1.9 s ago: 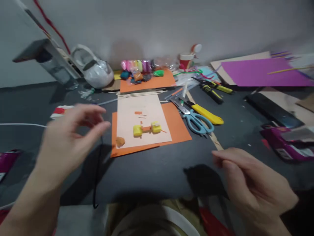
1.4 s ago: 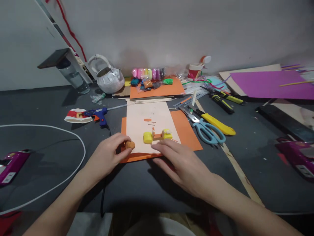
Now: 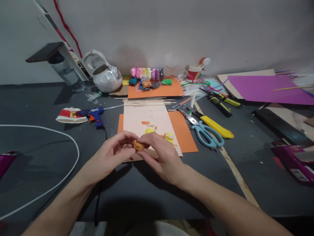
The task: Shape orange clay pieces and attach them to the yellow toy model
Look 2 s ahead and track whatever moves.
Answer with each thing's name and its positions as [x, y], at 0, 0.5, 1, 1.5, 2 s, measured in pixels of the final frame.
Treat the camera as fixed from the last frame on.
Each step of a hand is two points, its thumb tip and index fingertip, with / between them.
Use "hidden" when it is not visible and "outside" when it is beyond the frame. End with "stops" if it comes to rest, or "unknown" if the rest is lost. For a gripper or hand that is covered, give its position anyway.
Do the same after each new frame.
left hand: [139, 147]/[139, 140] [141, 143]/[140, 139] [136, 144]/[136, 140] [137, 147]/[137, 145] [134, 149]/[135, 148]

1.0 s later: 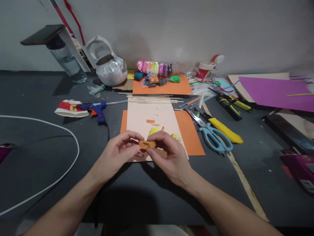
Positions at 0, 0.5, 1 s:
orange clay lump: [147, 145] [144, 147] [139, 150]
left hand: [143, 146]/[142, 141] [144, 149]/[144, 147] [140, 151]/[142, 150]
right hand: [146, 147]/[146, 143] [142, 152]/[142, 144] [142, 150]/[142, 148]

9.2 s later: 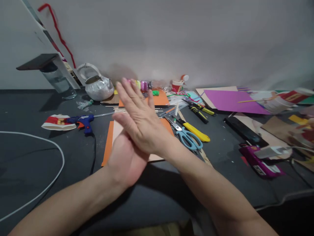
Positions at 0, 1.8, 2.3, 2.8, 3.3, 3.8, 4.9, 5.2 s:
small rounded orange clay piece: hidden [142, 131] [144, 132] [151, 133] [158, 133] [152, 128] [155, 123] [156, 122]
left hand: [131, 114]/[140, 99] [133, 114]/[153, 113] [128, 112]/[153, 108] [134, 120]/[142, 105] [140, 121]/[157, 115] [153, 120]/[154, 107] [163, 119]/[170, 121] [164, 118]/[169, 124]

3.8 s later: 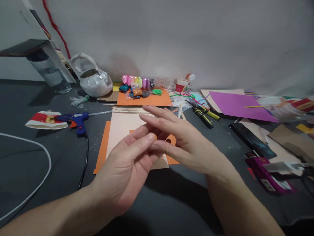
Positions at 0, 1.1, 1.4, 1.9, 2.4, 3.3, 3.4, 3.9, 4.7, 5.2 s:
small rounded orange clay piece: [154, 138] [160, 134] [160, 133] [165, 139] [167, 140] [163, 134] [162, 135] [163, 131] [157, 133] [163, 137]
left hand: [156, 128]/[159, 112] [170, 130]/[179, 133] [171, 129]/[178, 136] [170, 131]/[180, 134] [171, 130]/[185, 133] [166, 125]/[172, 131] [167, 124]/[174, 133] [157, 117]/[173, 127] [165, 128]/[168, 131] [169, 133]/[172, 137]
right hand: [148, 142]/[140, 116] [161, 135]/[154, 132] [159, 137]/[155, 132] [158, 145]/[151, 131] [160, 147]/[149, 133] [161, 142]/[152, 120] [162, 140]/[150, 125] [168, 138]/[157, 128] [163, 147]/[149, 115] [165, 149]/[151, 127]

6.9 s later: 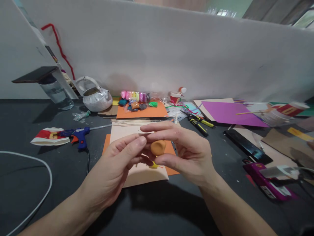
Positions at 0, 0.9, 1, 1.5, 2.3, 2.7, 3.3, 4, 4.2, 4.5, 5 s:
small rounded orange clay piece: [158, 147] [155, 152] [155, 153] [154, 156] [153, 148] [151, 148] [155, 148] [157, 150] [158, 151] [154, 148] [149, 145]
left hand: [151, 134]/[163, 147] [157, 146]/[159, 156] [156, 143]/[160, 154] [156, 145]/[158, 152] [153, 139]/[158, 142] [150, 138]/[152, 148] [150, 135]/[157, 149] [154, 140]/[160, 150] [156, 143]/[159, 153] [157, 144]/[160, 148] [154, 139]/[155, 147]
right hand: [151, 163]/[145, 140] [146, 169]/[140, 145] [149, 171]/[140, 146] [148, 167]/[137, 143] [146, 157]/[139, 139] [145, 158]/[142, 142] [148, 157]/[146, 144] [149, 158]/[146, 147] [150, 158]/[143, 145] [148, 157]/[140, 136] [143, 166]/[143, 124]

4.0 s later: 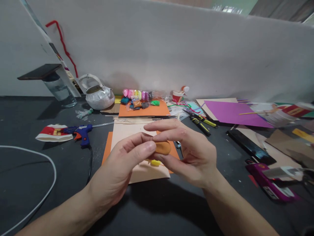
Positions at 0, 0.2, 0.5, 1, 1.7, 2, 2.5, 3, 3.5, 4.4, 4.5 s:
small rounded orange clay piece: [162, 147] [162, 148] [158, 146] [154, 142] [160, 143] [162, 146] [165, 155] [161, 153] [158, 151] [152, 153] [153, 152]
yellow and orange toy model: [149, 161] [149, 161] [149, 161] [149, 161] [149, 161] [149, 161] [149, 161] [149, 156] [148, 155] stops
left hand: [159, 137]/[165, 147] [161, 140]/[163, 150] [161, 141]/[165, 145] [159, 137]/[160, 144] [159, 139]/[159, 149] [155, 133]/[165, 151] [166, 150]/[163, 165] [150, 158]/[151, 145] [150, 157]/[150, 150] [148, 154]/[150, 148] [147, 153]/[149, 147]
right hand: [153, 155]/[151, 144] [154, 155]/[148, 142] [153, 154]/[144, 133] [147, 163]/[148, 121] [152, 159]/[150, 130] [153, 156]/[151, 136] [160, 163]/[158, 151] [158, 156]/[159, 151] [157, 154]/[158, 148] [150, 156]/[152, 150] [150, 157]/[152, 150]

